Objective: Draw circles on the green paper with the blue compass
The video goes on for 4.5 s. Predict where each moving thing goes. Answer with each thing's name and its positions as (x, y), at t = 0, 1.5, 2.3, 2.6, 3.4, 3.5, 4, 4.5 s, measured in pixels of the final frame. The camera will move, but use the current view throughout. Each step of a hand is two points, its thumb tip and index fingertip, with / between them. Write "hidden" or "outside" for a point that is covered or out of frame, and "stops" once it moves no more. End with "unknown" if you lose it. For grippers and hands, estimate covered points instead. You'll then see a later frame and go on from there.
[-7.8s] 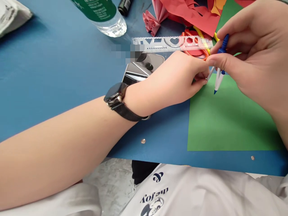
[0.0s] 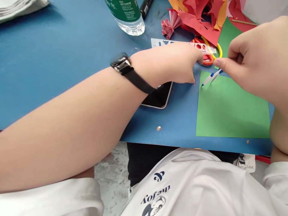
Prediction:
blue and white drawing compass: (214, 76) (225, 79) (218, 63) (226, 72) (218, 64) (218, 66) (230, 75) (213, 65)
left hand: (189, 79)/(198, 67) (190, 82)/(196, 66) (199, 88)/(204, 69) unknown
right hand: (222, 63)/(233, 71) (241, 70)/(224, 76) (226, 53)/(232, 52) (232, 65)/(244, 69) (220, 42)/(238, 52) (221, 47)/(241, 57) (232, 64)/(248, 66) (212, 64)/(210, 64)

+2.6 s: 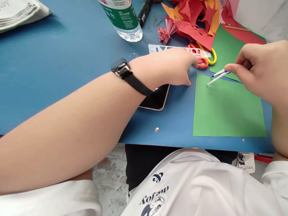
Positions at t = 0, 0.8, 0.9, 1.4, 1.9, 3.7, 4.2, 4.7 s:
blue and white drawing compass: (220, 74) (212, 67) (212, 69) (224, 77) (207, 68) hidden hidden (212, 73)
right hand: (225, 68)/(237, 70) (213, 46)/(229, 56) (215, 51)/(232, 60) (225, 66)/(240, 68) (207, 67)/(204, 67) unknown

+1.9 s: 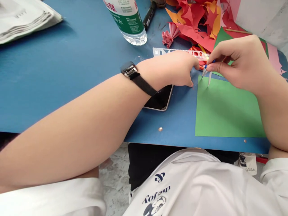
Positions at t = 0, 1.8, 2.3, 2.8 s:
blue and white drawing compass: (209, 70) hidden hidden (214, 75)
left hand: (191, 84)/(196, 70) (200, 92)/(205, 79) (203, 89)/(198, 82) (201, 90)/(197, 82)

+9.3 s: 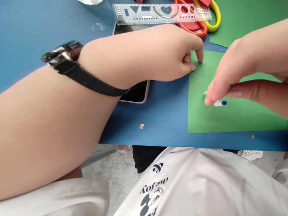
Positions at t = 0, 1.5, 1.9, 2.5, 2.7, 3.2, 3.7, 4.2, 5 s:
blue and white drawing compass: hidden hidden (220, 82) (251, 59) (248, 51) (243, 56) (242, 55) (243, 54) (253, 56)

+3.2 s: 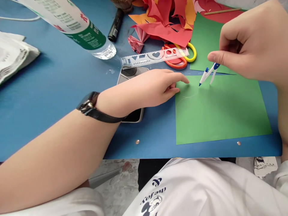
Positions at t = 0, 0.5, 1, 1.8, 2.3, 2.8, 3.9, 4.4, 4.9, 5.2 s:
blue and white drawing compass: (212, 70) (211, 69) (213, 67) (222, 67) (222, 67) (222, 67) (222, 68) (223, 67) (222, 68) (219, 70)
left hand: (176, 88)/(187, 83) (180, 90)/(188, 82) (189, 94)/(194, 84) (191, 105)/(197, 84) (193, 105)/(196, 84) (192, 104)/(196, 83) (191, 104)/(197, 85) (192, 104)/(197, 86) (191, 104)/(197, 86) (192, 104)/(199, 87)
right hand: (212, 58)/(231, 55) (213, 57)/(235, 57) (215, 68)/(219, 67) (212, 77)/(218, 76) (215, 78)/(218, 76) (216, 79)/(218, 76) (216, 79)/(218, 77) (215, 78)/(218, 76) (214, 79)/(217, 77) (211, 80)/(214, 78)

